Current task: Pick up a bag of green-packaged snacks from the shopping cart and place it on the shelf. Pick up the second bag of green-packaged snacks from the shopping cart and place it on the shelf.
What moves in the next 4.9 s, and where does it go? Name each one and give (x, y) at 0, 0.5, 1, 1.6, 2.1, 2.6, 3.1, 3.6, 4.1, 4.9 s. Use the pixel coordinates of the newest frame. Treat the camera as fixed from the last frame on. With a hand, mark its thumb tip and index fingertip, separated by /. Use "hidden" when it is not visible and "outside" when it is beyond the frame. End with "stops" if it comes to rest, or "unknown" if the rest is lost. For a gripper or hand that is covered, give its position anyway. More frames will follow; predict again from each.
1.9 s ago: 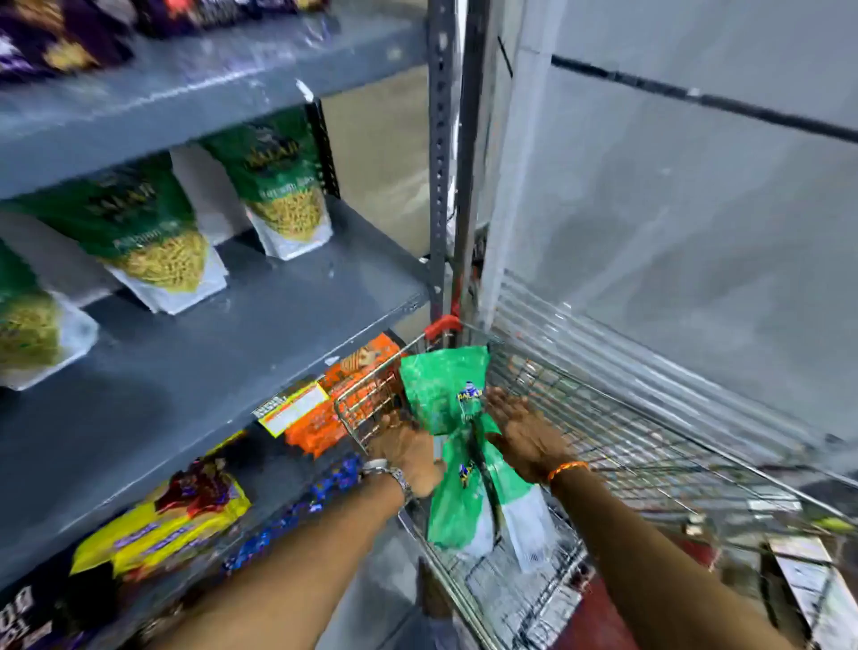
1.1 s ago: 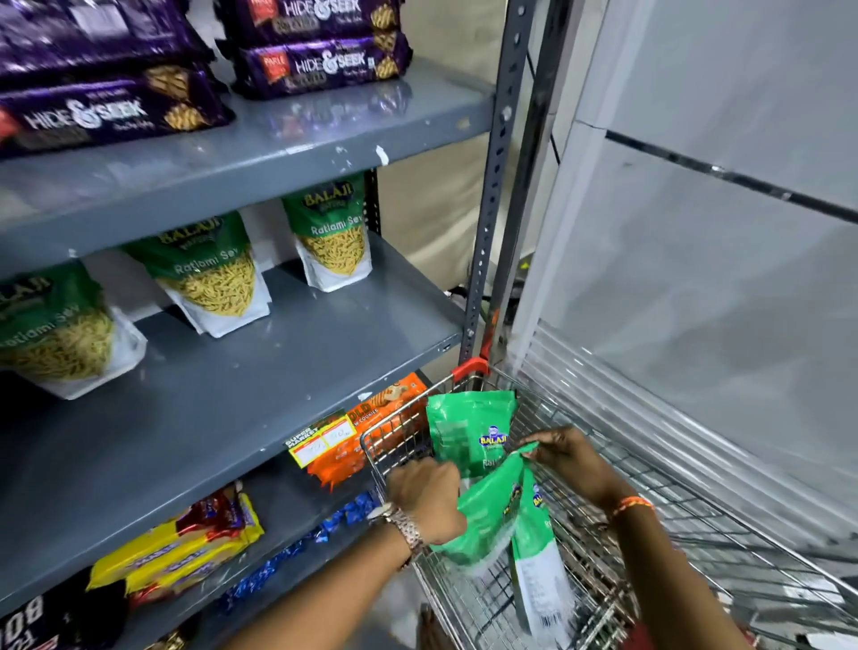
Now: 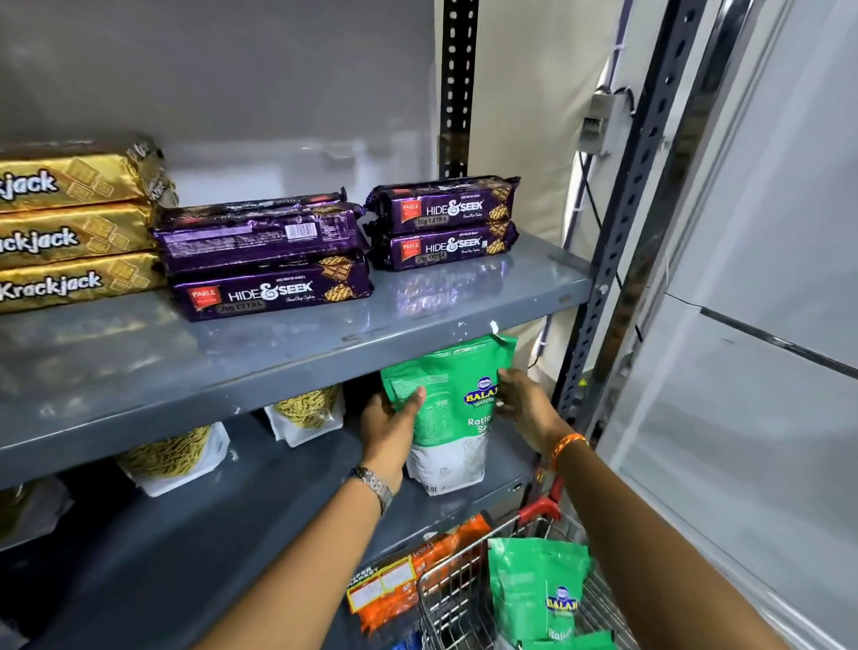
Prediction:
green Balaji Ratlami Sev bag: (449, 409) (463, 414) (458, 406) (468, 404) stops
green Balaji Ratlami Sev bag: (539, 592) (539, 592) (539, 592) (532, 592) (538, 613) (541, 636) (364, 528) (305, 485) (326, 478) (351, 451)
left hand: (429, 394)/(414, 402) (417, 412)/(423, 443) (417, 395)/(450, 403) (505, 547)/(514, 562) (494, 570)/(526, 590) (475, 610)/(500, 610) (252, 528)/(282, 505) (218, 506)/(228, 450) (299, 571)/(297, 520) (277, 500)/(286, 488)
right hand: (496, 371)/(480, 375) (505, 419)/(482, 408) (480, 455)/(460, 438) (579, 566)/(560, 524) (586, 574)/(562, 556) (608, 597)/(591, 584) (427, 440)/(431, 433) (341, 437)/(362, 391) (361, 527)/(348, 475) (455, 548)/(448, 508)

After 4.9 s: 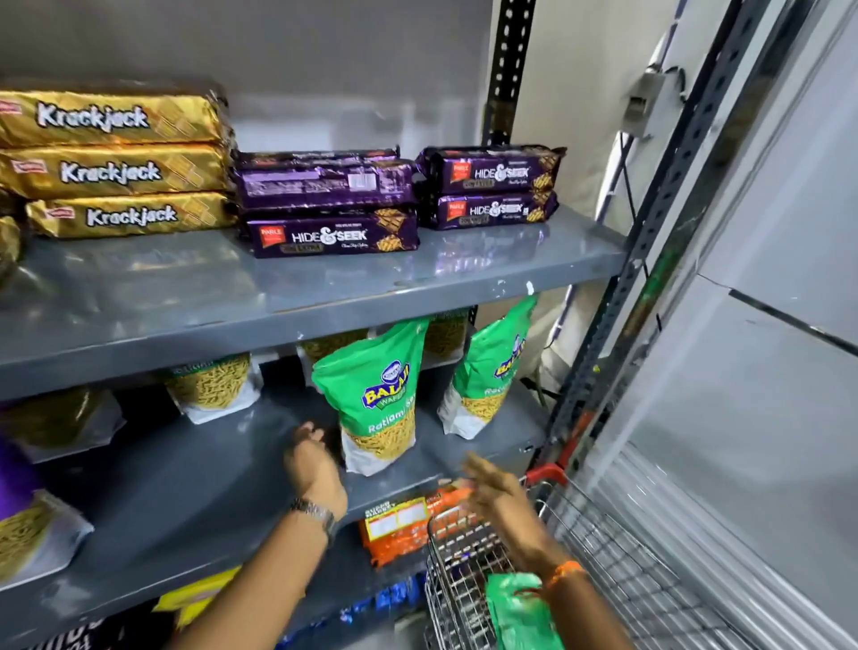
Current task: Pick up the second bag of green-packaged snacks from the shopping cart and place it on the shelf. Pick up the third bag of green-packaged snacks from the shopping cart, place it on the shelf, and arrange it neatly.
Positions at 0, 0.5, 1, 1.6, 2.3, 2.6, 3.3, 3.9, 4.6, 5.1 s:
green Balaji Ratlami Sev bag: (520, 615) (520, 615) (604, 648) (649, 607) (193, 464) (185, 461) (148, 500) (175, 467) (164, 456) (170, 457)
right hand: (471, 494)/(467, 461) outside outside outside (238, 518)/(264, 451) (235, 521)/(260, 440) (278, 543)/(235, 490) (364, 482)/(423, 407) (335, 482)/(395, 410) (463, 428)/(531, 378)

